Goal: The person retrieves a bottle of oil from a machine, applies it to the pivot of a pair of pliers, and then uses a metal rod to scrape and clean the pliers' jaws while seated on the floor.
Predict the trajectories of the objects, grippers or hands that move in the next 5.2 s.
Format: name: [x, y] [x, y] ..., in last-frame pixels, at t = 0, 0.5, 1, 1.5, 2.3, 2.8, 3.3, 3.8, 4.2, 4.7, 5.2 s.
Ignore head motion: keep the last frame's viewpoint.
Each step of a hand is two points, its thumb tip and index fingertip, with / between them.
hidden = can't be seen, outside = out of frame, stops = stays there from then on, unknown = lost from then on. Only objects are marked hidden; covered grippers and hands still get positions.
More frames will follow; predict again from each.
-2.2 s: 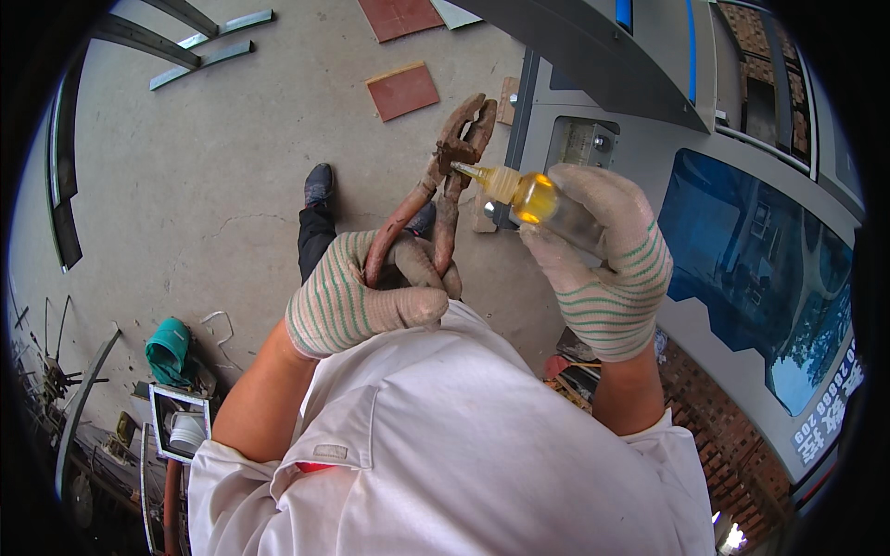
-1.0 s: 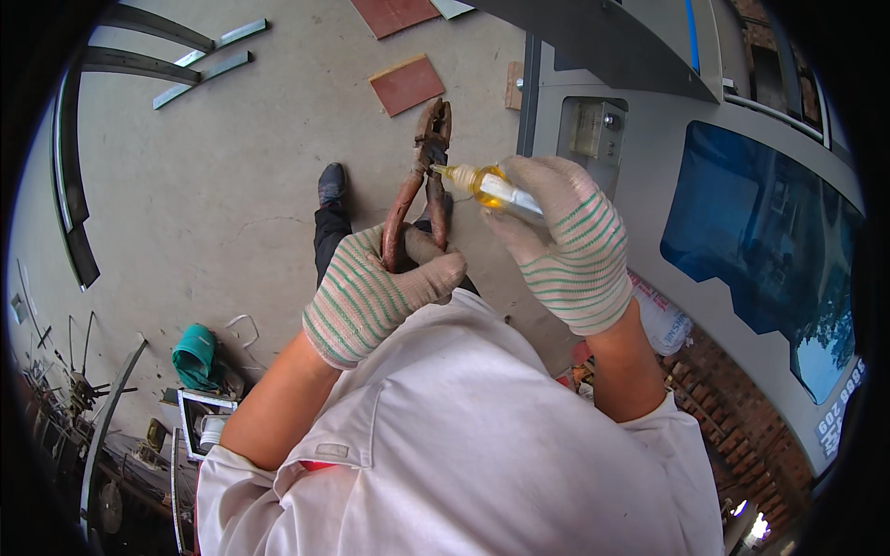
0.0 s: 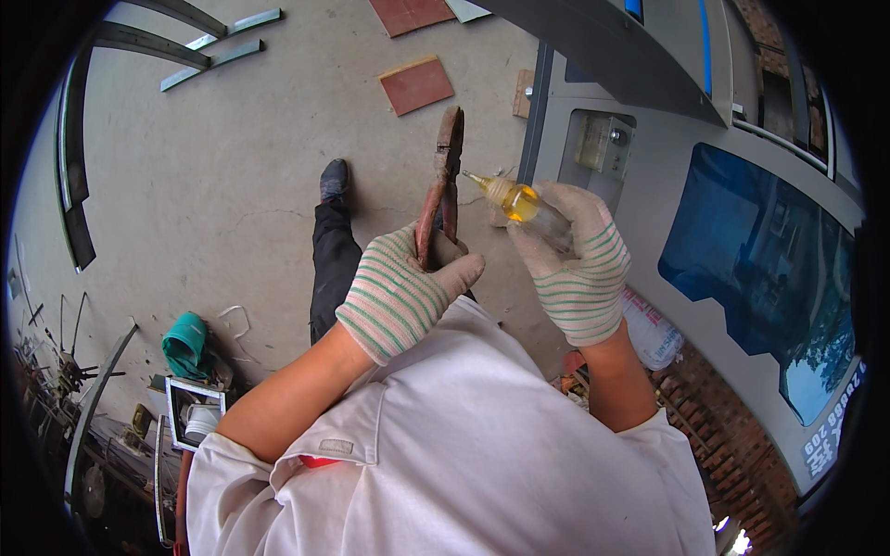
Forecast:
rusty pliers with red handles: [445, 172] [465, 170] [464, 169] [475, 171] [438, 124] [510, 150] [530, 181] [521, 183] [523, 180] [498, 121] [499, 95]
small squeeze bottle of yellow oil: [527, 207] [572, 209] [570, 209] [569, 212] [555, 234] [599, 232] [611, 222] [607, 227] [606, 227] [603, 257] [613, 254]
left hand: [474, 265]/[453, 264] [433, 243]/[424, 223] [415, 241]/[409, 220] [422, 238]/[419, 213] [449, 197]/[453, 212] [501, 264]/[488, 273] [514, 311]/[499, 312] [509, 313]/[492, 313] [509, 311]/[492, 311] [499, 226]/[497, 235] [512, 192]/[514, 191]
right hand: [524, 228]/[545, 186] [560, 229]/[583, 187] [555, 232]/[582, 183] [558, 234]/[583, 187] [552, 251]/[550, 215] [567, 241]/[577, 209] [585, 236]/[619, 199] [587, 243]/[626, 204] [586, 244]/[624, 206] [579, 274]/[591, 232] [545, 268]/[565, 227]

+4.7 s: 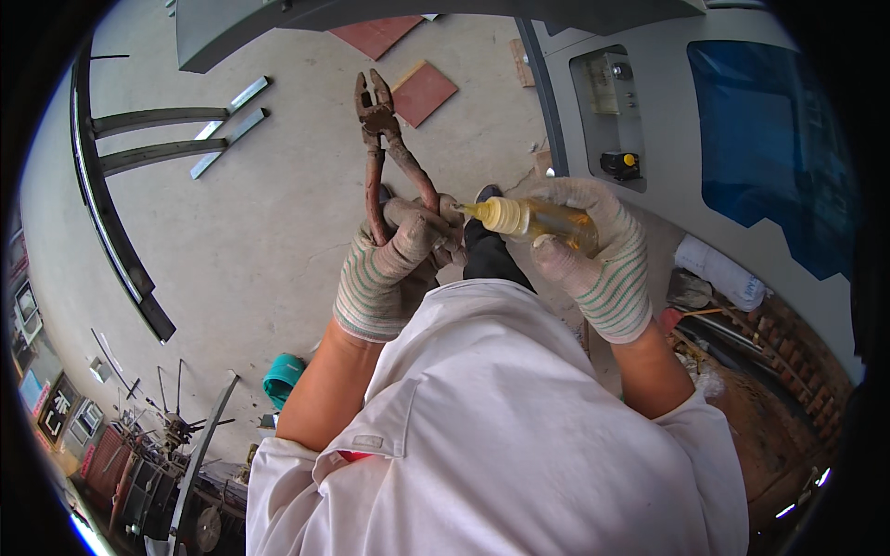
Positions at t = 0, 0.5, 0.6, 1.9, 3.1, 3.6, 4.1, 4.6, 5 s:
rusty pliers with red handles: [382, 139] [367, 121] [369, 121] [416, 113] [447, 174] [457, 162] [450, 160] [324, 208] [175, 345]
small squeeze bottle of yellow oil: [537, 221] [547, 210] [551, 210] [603, 196] [599, 141] [618, 138] [612, 131] [612, 131] hidden
left hand: [413, 230]/[438, 233] [414, 196]/[433, 189] [420, 196]/[439, 189] [475, 184]/[476, 175] [460, 194]/[465, 207] [467, 180]/[477, 197] [459, 186]/[481, 204] [333, 248]/[374, 249] [193, 371]/[214, 356]
right hand: [528, 246]/[540, 194] [503, 248]/[518, 198] [500, 248]/[519, 197] [546, 196]/[524, 211] [587, 144]/[596, 144] [613, 136]/[617, 139] [514, 150]/[507, 160] [346, 245]/[351, 243] [199, 364]/[209, 353]

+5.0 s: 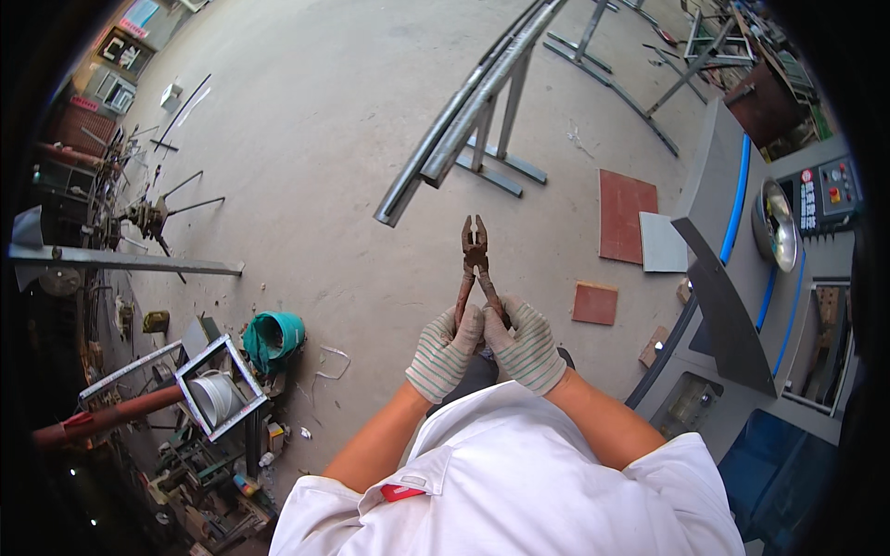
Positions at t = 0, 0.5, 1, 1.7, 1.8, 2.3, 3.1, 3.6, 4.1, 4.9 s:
rusty pliers with red handles: [476, 268] [279, 232] [196, 193] [144, 129] [143, 124] [133, 102] [126, 91] [124, 82] [120, 88] [119, 92]
left hand: [477, 310]/[486, 322] [283, 267]/[308, 285] [195, 206]/[210, 215] [139, 142]/[146, 147] [137, 135]/[142, 139] [127, 110]/[132, 111] [122, 97]/[125, 96] [121, 87]/[124, 85] [117, 91]/[120, 91] [119, 93]/[122, 93]
right hand: [487, 313]/[492, 318] [293, 254]/[305, 274] [204, 193]/[209, 210] [146, 127]/[147, 143] [144, 119]/[144, 133] [135, 94]/[135, 103] [127, 85]/[129, 88] [124, 76]/[125, 81] [120, 83]/[121, 87] [119, 88]/[120, 89]

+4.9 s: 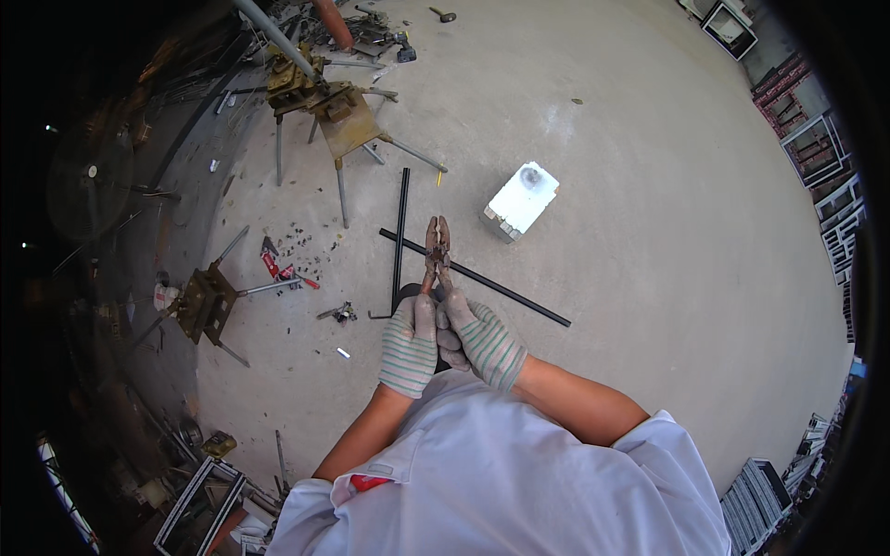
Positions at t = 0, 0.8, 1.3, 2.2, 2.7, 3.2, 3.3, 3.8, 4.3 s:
rusty pliers with red handles: [438, 264] [376, 65] [392, 87] [480, 142] [429, 122] [407, 132] [406, 132] [394, 141] [342, 150]
left hand: [426, 297]/[433, 313] [369, 83]/[376, 95] [389, 128]/[390, 143] [479, 151]/[480, 164] [439, 142]/[438, 145] [414, 138]/[419, 141] [411, 140]/[417, 143] [384, 154]/[394, 158] [332, 177]/[340, 172]
right hand: [454, 287]/[444, 324] [378, 67]/[376, 81] [397, 89]/[404, 102] [491, 140]/[492, 145] [437, 117]/[442, 127] [418, 128]/[426, 138] [418, 130]/[425, 141] [400, 145]/[402, 156] [350, 152]/[355, 165]

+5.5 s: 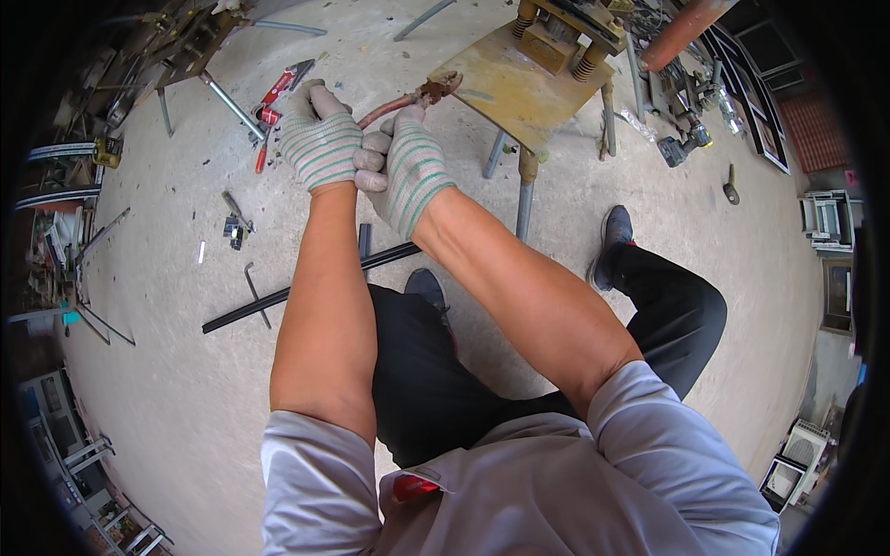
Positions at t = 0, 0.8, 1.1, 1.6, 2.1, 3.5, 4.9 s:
rusty pliers with red handles: [421, 96] [412, 116] [416, 117] [426, 118] [429, 94] [420, 100] [544, 125]
left hand: [322, 90]/[327, 88] [324, 96]/[335, 109] [323, 92]/[328, 103] [326, 87]/[333, 98] [344, 79]/[345, 87] [371, 93]/[365, 118] [502, 136]/[497, 180]
right hand: [414, 103]/[389, 129] [411, 125]/[387, 150] [412, 124]/[384, 145] [419, 124]/[383, 142] [431, 105]/[392, 138] [424, 113]/[388, 143] [547, 163]/[545, 215]

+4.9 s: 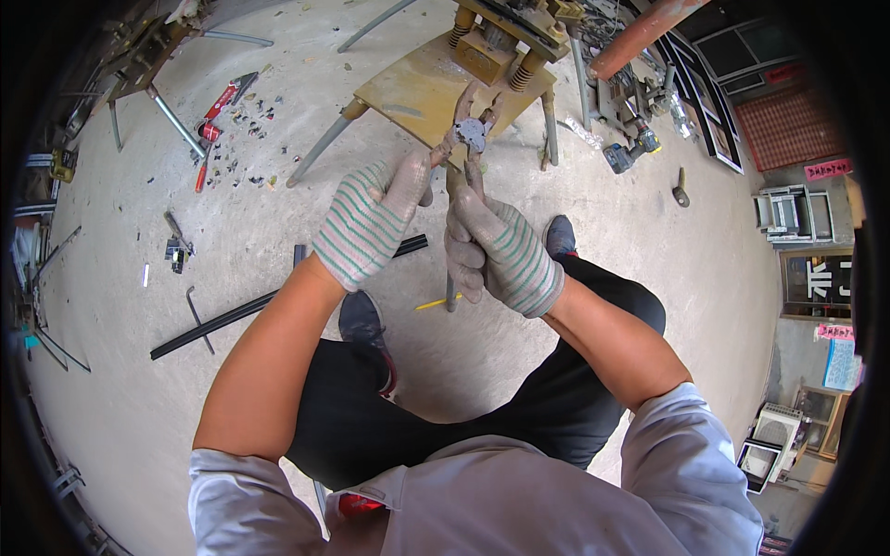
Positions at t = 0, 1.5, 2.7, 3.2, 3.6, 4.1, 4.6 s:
rusty pliers with red handles: [466, 142] [484, 173] [487, 173] [484, 174] [483, 171] [505, 184] [502, 189]
left hand: [418, 157]/[417, 203] [458, 205]/[437, 242] [453, 208]/[442, 245] [455, 204]/[439, 240] [459, 204]/[444, 232] [469, 218]/[474, 204] [470, 245]/[466, 233]
right hand: [467, 184]/[466, 239] [493, 215]/[497, 271] [495, 212]/[485, 258] [484, 222]/[465, 242] [492, 220]/[455, 224] [506, 243]/[469, 200] [501, 273]/[465, 212]

